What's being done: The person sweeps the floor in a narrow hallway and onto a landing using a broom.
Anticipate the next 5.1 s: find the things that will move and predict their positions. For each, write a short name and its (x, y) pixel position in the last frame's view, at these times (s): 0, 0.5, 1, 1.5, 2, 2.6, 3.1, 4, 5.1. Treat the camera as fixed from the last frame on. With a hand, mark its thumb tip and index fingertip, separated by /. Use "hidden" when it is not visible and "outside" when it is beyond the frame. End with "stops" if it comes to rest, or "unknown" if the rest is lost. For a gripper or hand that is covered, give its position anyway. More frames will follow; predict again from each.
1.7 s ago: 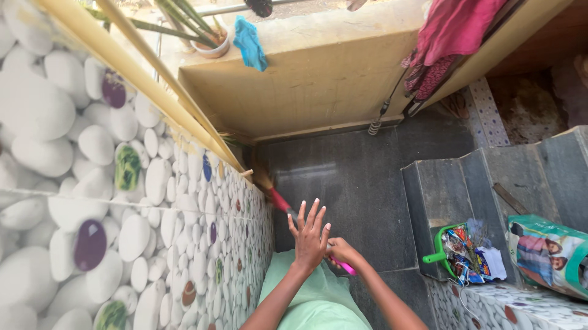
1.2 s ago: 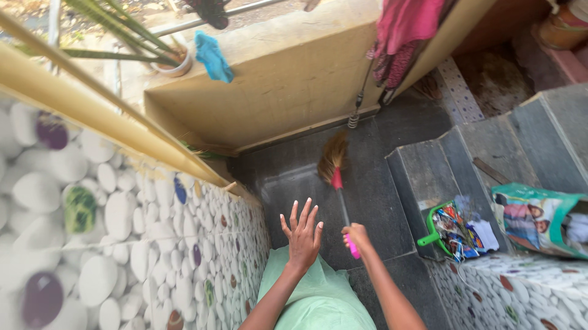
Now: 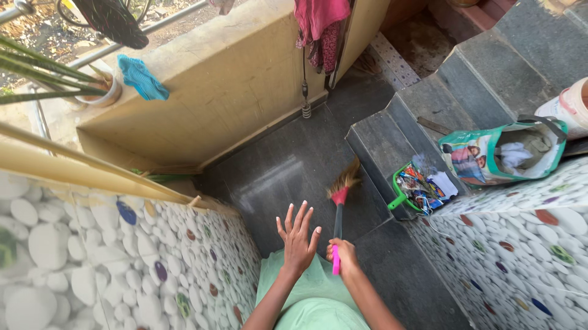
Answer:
grass broom with pink and grey handle: (340, 204) (312, 209) (317, 231) (312, 243) (277, 242) (295, 212) (258, 211) (294, 172) (323, 174)
left hand: (319, 228)/(311, 210) (329, 256)/(318, 236) (320, 271)/(304, 253) (325, 278)/(313, 260) (318, 275)/(307, 257) (292, 256)/(282, 240) (276, 236)/(266, 223) (268, 203)/(260, 190) (302, 213)/(298, 198)
right hand: (330, 238)/(332, 242) (325, 249)/(325, 253) (346, 292)/(347, 285) (337, 280)/(339, 279) (324, 292)/(323, 290) (320, 272)/(326, 268) (288, 243)/(291, 244) (305, 206)/(308, 208) (319, 205)/(321, 211)

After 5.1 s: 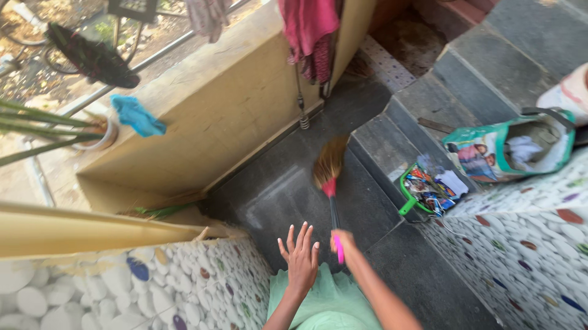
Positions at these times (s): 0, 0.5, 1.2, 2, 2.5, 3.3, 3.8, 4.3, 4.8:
grass broom with pink and grey handle: (331, 195) (330, 206) (381, 270) (344, 260) (296, 305) (309, 316) (370, 268) (295, 297) (320, 243)
left hand: (317, 244)/(310, 228) (347, 263)/(339, 245) (372, 307)/(361, 287) (348, 324)/(336, 305) (358, 323)/(345, 303) (380, 324)/(367, 301) (367, 323)/(355, 301) (363, 321)/(352, 298) (312, 299)/(300, 281)
right hand: (330, 228)/(333, 234) (337, 268)/(339, 272) outside (362, 307)/(365, 305) (352, 329)/outside outside (387, 327)/(389, 322) outside/(340, 327) (338, 309)/(340, 298)

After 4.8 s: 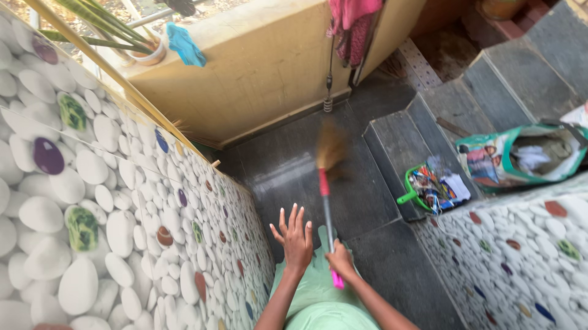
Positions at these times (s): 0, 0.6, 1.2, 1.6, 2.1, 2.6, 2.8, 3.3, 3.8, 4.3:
grass broom with pink and grey handle: (325, 194) (297, 179) (263, 159) (260, 172) (321, 142) (350, 141) (348, 142) (360, 182) (344, 212) (298, 228)
left hand: (309, 223)/(302, 209) (294, 189)/(285, 179) (284, 176)/(273, 170) (288, 167)/(277, 160) (311, 163)/(302, 155) (325, 169)/(315, 160) (334, 172)/(325, 162) (345, 201)/(338, 188) (338, 236)/(333, 221) (344, 247)/(339, 229)
right hand: (326, 253)/(331, 245) (312, 215)/(315, 216) (286, 181)/(288, 182) (292, 191)/(295, 194) (337, 160)/(341, 164) (356, 161)/(360, 165) (352, 160)/(354, 166) (360, 204)/(360, 209) (350, 280)/(351, 270) (318, 255)/(315, 251)

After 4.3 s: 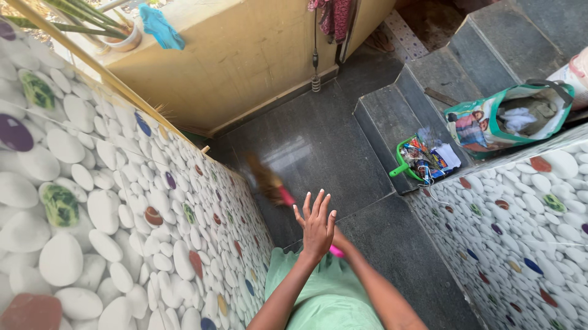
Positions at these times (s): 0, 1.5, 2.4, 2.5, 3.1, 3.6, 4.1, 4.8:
grass broom with pink and grey handle: (289, 202) (324, 212) (330, 215) (309, 226) (378, 227) (313, 279) (391, 243) (371, 273)
left hand: (334, 212)/(328, 196) (327, 244)/(318, 229) (351, 257)/(340, 237) (359, 256)/(350, 235) (373, 273)/(364, 253) (383, 285)/(371, 264) (378, 299)/(366, 277) (386, 298)/(374, 276)
right hand: (311, 225)/(308, 223) (345, 270)/(348, 263) (352, 279)/(355, 275) (347, 278)/(346, 280) (388, 280)/(392, 281) (360, 301)/(362, 313) (402, 303)/(406, 301) (403, 325)/(399, 319)

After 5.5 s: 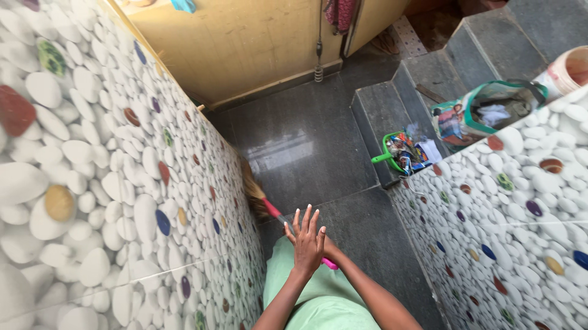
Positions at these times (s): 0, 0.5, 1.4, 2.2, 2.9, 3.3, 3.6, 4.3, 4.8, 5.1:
grass broom with pink and grey handle: (277, 215) (309, 184) (310, 157) (286, 142) (240, 127) (278, 98) (234, 95) (272, 74) (225, 88) (234, 87)
left hand: (323, 229)/(317, 212) (301, 209)/(294, 195) (281, 170)/(277, 158) (273, 145)/(269, 135) (263, 122)/(258, 113) (250, 105)/(245, 99) (248, 92)/(241, 86) (255, 72)/(249, 66) (250, 70)/(244, 64) (240, 74)/(232, 70)
right hand: (305, 243)/(304, 241) (310, 234)/(316, 230) (306, 196)/(309, 198) (294, 175)/(295, 177) (268, 152)/(271, 158) (286, 137)/(292, 138) (264, 117)/(272, 120) (281, 105)/(285, 107) (248, 100)/(249, 107) (260, 114)/(264, 118)

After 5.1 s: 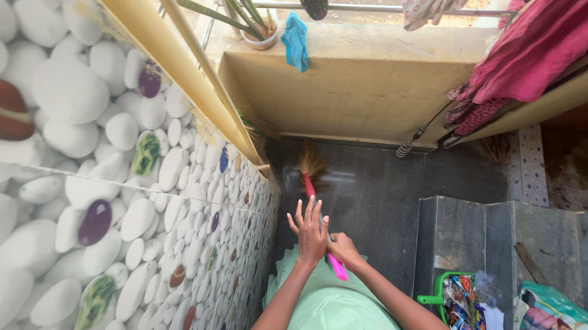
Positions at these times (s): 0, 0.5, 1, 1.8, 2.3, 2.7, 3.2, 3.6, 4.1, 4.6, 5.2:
grass broom with pink and grey handle: (311, 195) (317, 193) (296, 205) (355, 214) (356, 210) (346, 196) (353, 198) (382, 218) (400, 200) (397, 275) (376, 284)
left hand: (326, 218)/(319, 202) (321, 217)/(315, 203) (308, 222)/(301, 208) (314, 241)/(311, 224) (329, 250)/(328, 232) (335, 243)/(335, 225) (335, 235)/(336, 219) (343, 233)/(343, 218) (365, 244)/(366, 230) (358, 280)/(361, 260) (345, 308)/(350, 288)
right hand: (326, 244)/(328, 250) (329, 226)/(328, 230) (317, 238)/(319, 242) (352, 250)/(352, 254) (347, 234)/(346, 240) (335, 239)/(334, 242) (333, 238)/(334, 241) (359, 240)/(360, 244) (378, 227)/(378, 232) (361, 288)/(362, 292) (353, 291)/(351, 298)

